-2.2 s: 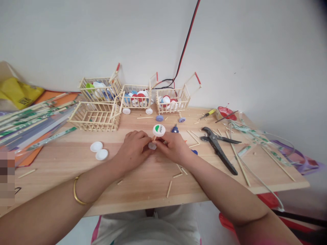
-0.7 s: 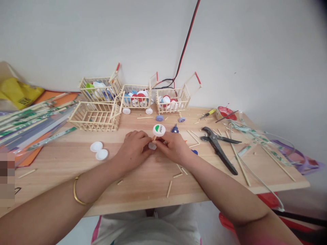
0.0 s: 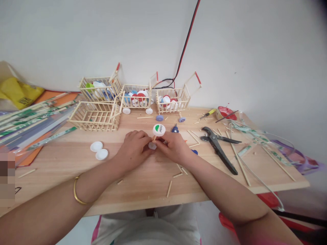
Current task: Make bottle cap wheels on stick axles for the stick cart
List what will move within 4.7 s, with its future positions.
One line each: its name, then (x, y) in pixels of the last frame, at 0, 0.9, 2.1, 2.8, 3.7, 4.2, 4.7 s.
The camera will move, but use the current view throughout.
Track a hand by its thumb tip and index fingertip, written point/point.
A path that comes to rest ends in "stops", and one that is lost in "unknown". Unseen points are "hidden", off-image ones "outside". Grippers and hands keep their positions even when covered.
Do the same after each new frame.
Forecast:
stick axle with two white bottle cap wheels: (155, 137) (155, 138) (155, 138) (155, 138) (158, 137) (166, 126) (165, 127)
left hand: (154, 148)/(153, 145) (154, 148)/(153, 146) (153, 148)/(153, 145) (153, 149)/(153, 145) (152, 146)/(155, 141) (157, 148)/(156, 130) (159, 148)/(158, 131)
right hand: (156, 142)/(155, 144) (156, 142)/(155, 144) (156, 142)/(155, 144) (155, 144)/(154, 145) (156, 141)/(153, 141) (162, 130)/(161, 134) (164, 128)/(165, 134)

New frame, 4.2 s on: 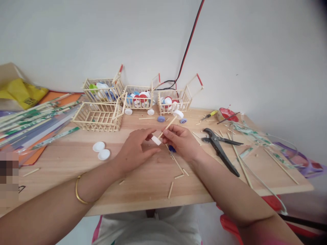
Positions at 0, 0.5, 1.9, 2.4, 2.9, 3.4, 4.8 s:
stick axle with two white bottle cap wheels: (168, 127) (167, 128) (159, 136) (156, 140) (157, 140) (159, 136) (146, 131)
left hand: (159, 149)/(157, 131) (161, 149)/(160, 132) (150, 137)/(156, 135) (152, 141)/(159, 140) (152, 145)/(159, 140) (146, 136)/(153, 132) (147, 132)/(146, 136)
right hand: (164, 131)/(163, 135) (166, 129)/(167, 135) (159, 142)/(157, 144) (156, 145)/(158, 147) (157, 145)/(158, 147) (158, 142)/(158, 143) (173, 135)/(173, 138)

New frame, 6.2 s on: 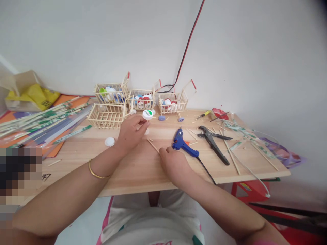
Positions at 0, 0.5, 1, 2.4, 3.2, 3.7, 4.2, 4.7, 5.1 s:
stick axle with two white bottle cap wheels: (147, 122) (147, 122) (147, 123) (146, 122) (150, 125) (155, 134) (153, 130) stops
wooden axle stick: (156, 149) (151, 149) (147, 155) (166, 134) (173, 136) stops
left hand: (147, 123)/(147, 125) (148, 123)/(147, 126) (148, 124)/(147, 125) (148, 124)/(147, 126) (151, 128)/(150, 131) (158, 133)/(157, 130) (155, 129)/(153, 127) stops
right hand: (166, 157)/(163, 157) (163, 159)/(159, 157) (161, 162)/(159, 162) (169, 144)/(167, 143) (162, 138)/(161, 138) (167, 132)/(165, 133) (158, 148)/(159, 138) (157, 147)/(157, 142) (158, 145)/(158, 143)

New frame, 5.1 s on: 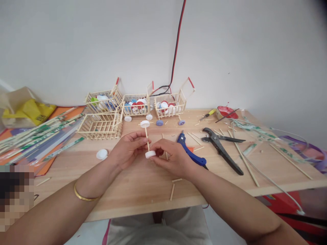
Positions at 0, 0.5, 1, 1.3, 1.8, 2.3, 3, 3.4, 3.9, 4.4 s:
stick axle with two white bottle cap wheels: (148, 140) (147, 139) (146, 138) (142, 139) (141, 140) (143, 140) (148, 141) stops
left hand: (149, 140)/(148, 137) (149, 140)/(148, 137) (148, 139)/(148, 136) (147, 138)/(144, 135) (145, 140)/(144, 136) (143, 138)/(143, 137) (142, 137)/(143, 139) (143, 138)/(144, 141) (146, 140)/(146, 141) (146, 137)/(148, 135)
right hand: (152, 158)/(151, 155) (153, 158)/(150, 155) (155, 152)/(156, 145) (158, 147)/(158, 144) (158, 146)/(158, 143) (173, 128)/(172, 130) (166, 149)/(170, 151) (168, 143)/(170, 147) (168, 143)/(170, 147) (171, 135)/(171, 137)

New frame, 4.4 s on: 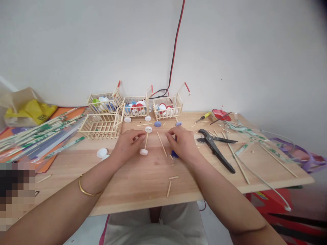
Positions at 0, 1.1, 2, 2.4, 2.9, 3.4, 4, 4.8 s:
stick axle with two white bottle cap wheels: (146, 141) (139, 131) (139, 130) (142, 131) (142, 131) (142, 131) (142, 131) (145, 136)
wooden axle stick: (162, 145) (162, 145) (162, 145) (162, 145) (162, 144) (161, 136) stops
left hand: (145, 137)/(147, 135) (148, 137)/(144, 139) (148, 141)/(140, 129) (147, 141)/(142, 130) (148, 142)/(142, 130) (147, 143)/(142, 129) (148, 144)/(145, 134) (151, 146)/(145, 141)
right hand: (169, 135)/(168, 137) (165, 138)/(165, 140) (164, 140)/(165, 142) (166, 137)/(167, 140) (162, 147)/(166, 148) (165, 141)/(166, 143) (165, 140)/(161, 137) (167, 137)/(162, 136)

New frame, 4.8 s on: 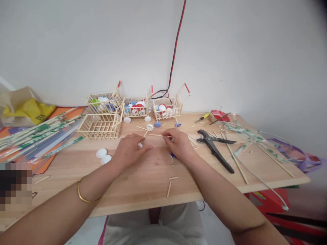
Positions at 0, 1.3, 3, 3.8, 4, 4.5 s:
stick axle with two white bottle cap wheels: (145, 136) (140, 131) (136, 132) stops
wooden axle stick: (160, 135) (159, 143) (159, 143) (159, 143) (159, 143) hidden
blue hot glue gun: (173, 154) (173, 154) (193, 160) (178, 128) (177, 133) (174, 143)
white bottle cap: (106, 159) (106, 159) (108, 162) (153, 146) (151, 144) (148, 144)
left hand: (150, 146)/(145, 141) (146, 141)/(142, 131) (110, 164)/(117, 154) (155, 151)/(158, 144) (152, 148)/(154, 138) (153, 147)/(154, 141)
right hand: (166, 138)/(162, 136) (175, 129)/(173, 129) (202, 168)/(195, 163) (173, 136)/(171, 138) (173, 142)/(171, 140) (171, 153)/(176, 151)

